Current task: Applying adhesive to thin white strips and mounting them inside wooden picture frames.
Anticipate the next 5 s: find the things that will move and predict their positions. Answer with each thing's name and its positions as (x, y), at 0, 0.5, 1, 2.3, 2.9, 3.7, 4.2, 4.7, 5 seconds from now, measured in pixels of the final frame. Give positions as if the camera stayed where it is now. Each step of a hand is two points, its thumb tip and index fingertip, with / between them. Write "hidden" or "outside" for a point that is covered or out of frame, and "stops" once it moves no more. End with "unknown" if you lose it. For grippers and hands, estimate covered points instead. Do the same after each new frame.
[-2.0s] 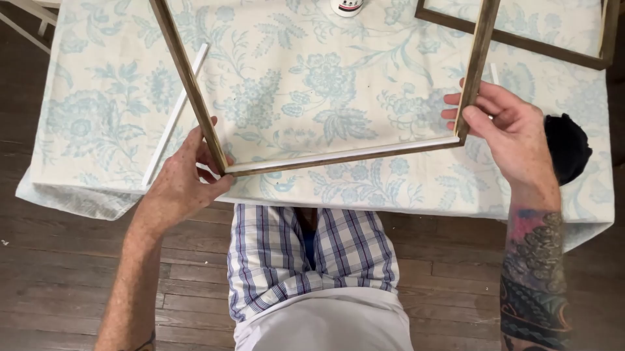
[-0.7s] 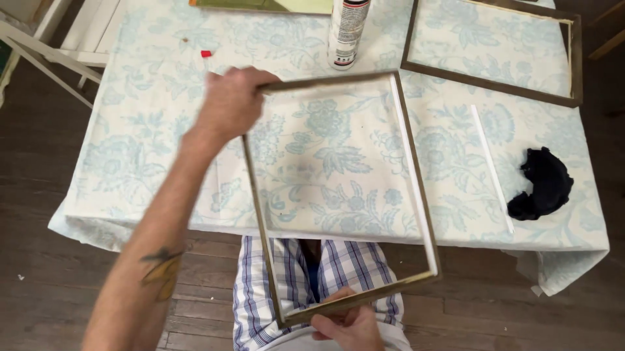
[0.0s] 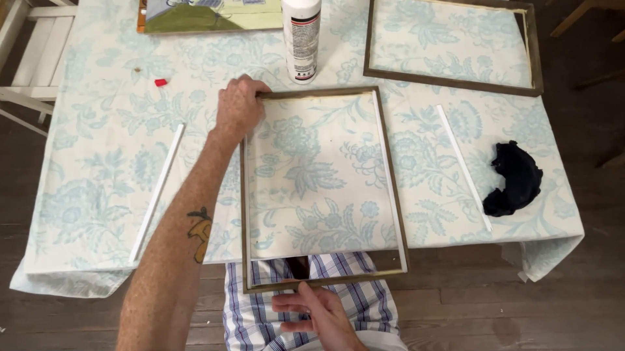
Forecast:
wooden picture frame: (320, 183) (309, 168) (294, 161) (293, 140) (302, 148) (298, 153) stops
thin white strip: (464, 167) (464, 167) (464, 167) (314, 239) (297, 244) (311, 243) (314, 255) (319, 250) (321, 247)
left hand: (252, 99)/(268, 90) (243, 84)/(253, 79) (225, 84)/(234, 58) (245, 260)/(242, 214) (250, 261)/(256, 221) (284, 252)/(292, 232) (261, 274)/(264, 254) (240, 293)/(241, 251) (232, 289)/(233, 254)
right hand: (302, 279)/(278, 296) (295, 266)/(276, 278) (464, 187)/(477, 170) (328, 239)/(314, 232) (318, 253)/(316, 237) (348, 241)/(341, 223) (361, 257)/(370, 217) (369, 245)/(379, 209) (371, 236)/(384, 204)

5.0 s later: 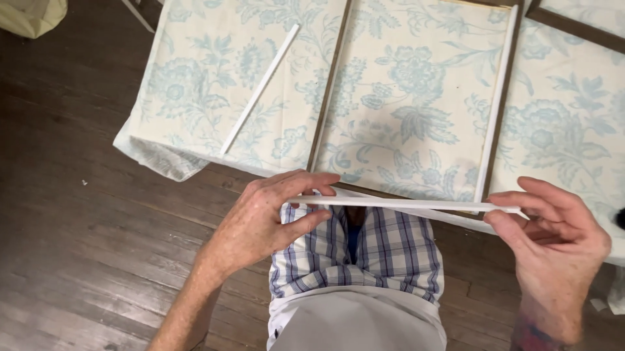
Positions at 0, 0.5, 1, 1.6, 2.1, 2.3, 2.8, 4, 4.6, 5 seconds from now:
thin white strip: (402, 204) (390, 204) (389, 178) (266, 149) (288, 147) (302, 149) (335, 148) (347, 144) stops
white glue bottle with red nozzle: outside outside outside outside outside (578, 31) (522, 194) (514, 204) (515, 210) (521, 206)
left hand: (329, 214)/(338, 180) (328, 208)/(339, 172) (331, 209)/(345, 175) (276, 188)/(294, 172) (298, 194)/(312, 171) (310, 201)/(325, 180) (331, 198)/(349, 169) (344, 194)/(362, 166) stops
right hand: (484, 210)/(518, 179) (487, 219)/(521, 181) (451, 166)/(460, 118) outside outside outside outside/(557, 110) (558, 243)/(531, 131) (560, 249)/(528, 144) (571, 245)/(540, 132)

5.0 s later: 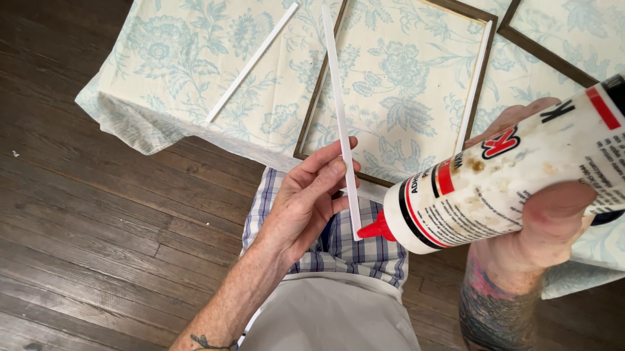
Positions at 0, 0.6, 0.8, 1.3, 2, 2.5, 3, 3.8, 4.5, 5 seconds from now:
thin white strip: (342, 124) (346, 126) (349, 130) (355, 135) (374, 151) (389, 161) (400, 175) (411, 196) (379, 189) (388, 186)
white glue bottle with red nozzle: (506, 172) (507, 172) (511, 165) (515, 139) (547, 111) (569, 95) (601, 73) outside (624, 90) (618, 109)
left hand: (341, 167)/(356, 141) (344, 171)/(359, 146) (347, 177)/(361, 149) (354, 190)/(365, 161) (364, 210)/(375, 182) (376, 224)/(391, 195) (384, 239)/(398, 213) (389, 257)/(406, 234) (365, 240)/(378, 218) (372, 226)/(378, 214)
right hand: (550, 197)/(523, 112) (554, 174)/(569, 161) (548, 194)/(529, 112) (559, 152)/(535, 134) outside/(597, 63) outside outside outside unknown

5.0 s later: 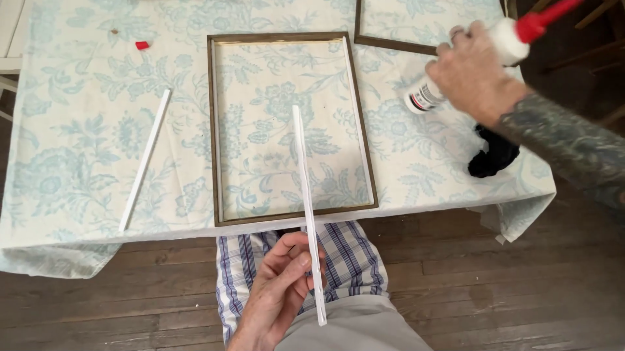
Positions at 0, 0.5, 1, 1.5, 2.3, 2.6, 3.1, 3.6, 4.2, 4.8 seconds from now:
thin white strip: (309, 213) (316, 213) (322, 228) (325, 233) stops
white glue bottle with red nozzle: (469, 66) (462, 67) (448, 69) stops
left hand: (309, 257)/(312, 242) (311, 258)/(317, 240) (309, 281)/(321, 258) (309, 287)/(319, 266) (309, 288)/(320, 267) (309, 290)/(320, 268) (311, 290)/(321, 269) (308, 291)/(319, 270) (307, 292)/(318, 270) (307, 298)/(316, 277)
right hand: (467, 90)/(456, 75) (446, 96)/(429, 77) (362, 171)/(334, 158) (371, 135)/(346, 116) (376, 168)/(338, 159) (381, 151)/(343, 144) (373, 186)/(330, 171) (375, 160)/(332, 144) (378, 138)/(344, 99) (370, 187)/(328, 157)

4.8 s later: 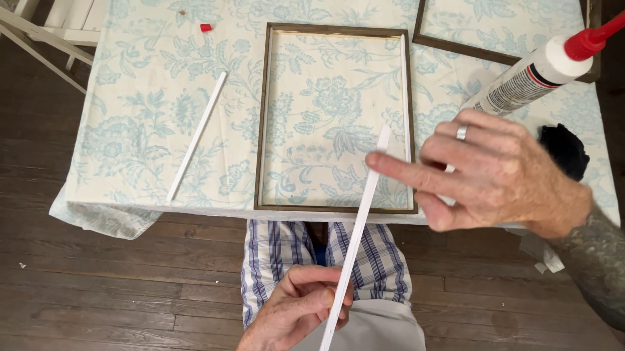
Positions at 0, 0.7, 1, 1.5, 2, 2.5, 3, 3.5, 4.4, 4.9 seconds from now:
thin white strip: (355, 238) (354, 234) (351, 232) (352, 228) (353, 231) (350, 237) (343, 249) (339, 213) (328, 198) (320, 193)
left hand: (332, 295)/(342, 276) (330, 289)/(343, 270) (330, 288)/(345, 268) (331, 283)/(346, 260) (331, 286)/(345, 264) (328, 293)/(340, 273) (324, 300)/(335, 281) (324, 271)/(336, 248) (322, 262)/(329, 233) (322, 253)/(325, 225)
right hand: (417, 195)/(377, 160) (415, 256)/(371, 224) (400, 249)/(357, 219) (394, 282)/(349, 253) (408, 236)/(362, 212) (391, 266)/(349, 235) (413, 196)/(367, 151) (380, 254)/(338, 221) (378, 276)/(324, 250) (378, 340)/(333, 306)

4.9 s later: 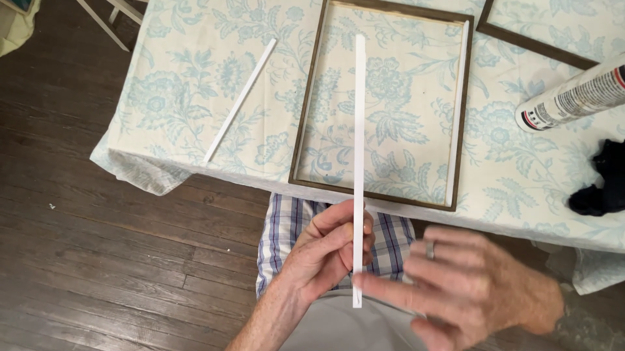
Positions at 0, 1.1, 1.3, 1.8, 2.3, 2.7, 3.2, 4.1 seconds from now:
thin white strip: (359, 172) (355, 159) (358, 158) (364, 163) (368, 167) (369, 167) (358, 161) (360, 174)
left hand: (354, 232)/(359, 204) (348, 222)/(353, 192) (348, 224)/(353, 195) (351, 230)/(360, 201) (352, 236)/(363, 209) (353, 240)/(363, 213) (347, 231)/(353, 202) (350, 253)/(358, 234)
right hand: (410, 323)/(365, 283) outside/(348, 300) (402, 312)/(353, 264) (403, 296)/(359, 253) (419, 283)/(367, 245) (423, 247)/(372, 204) (389, 329)/(353, 282) (404, 302)/(351, 299)

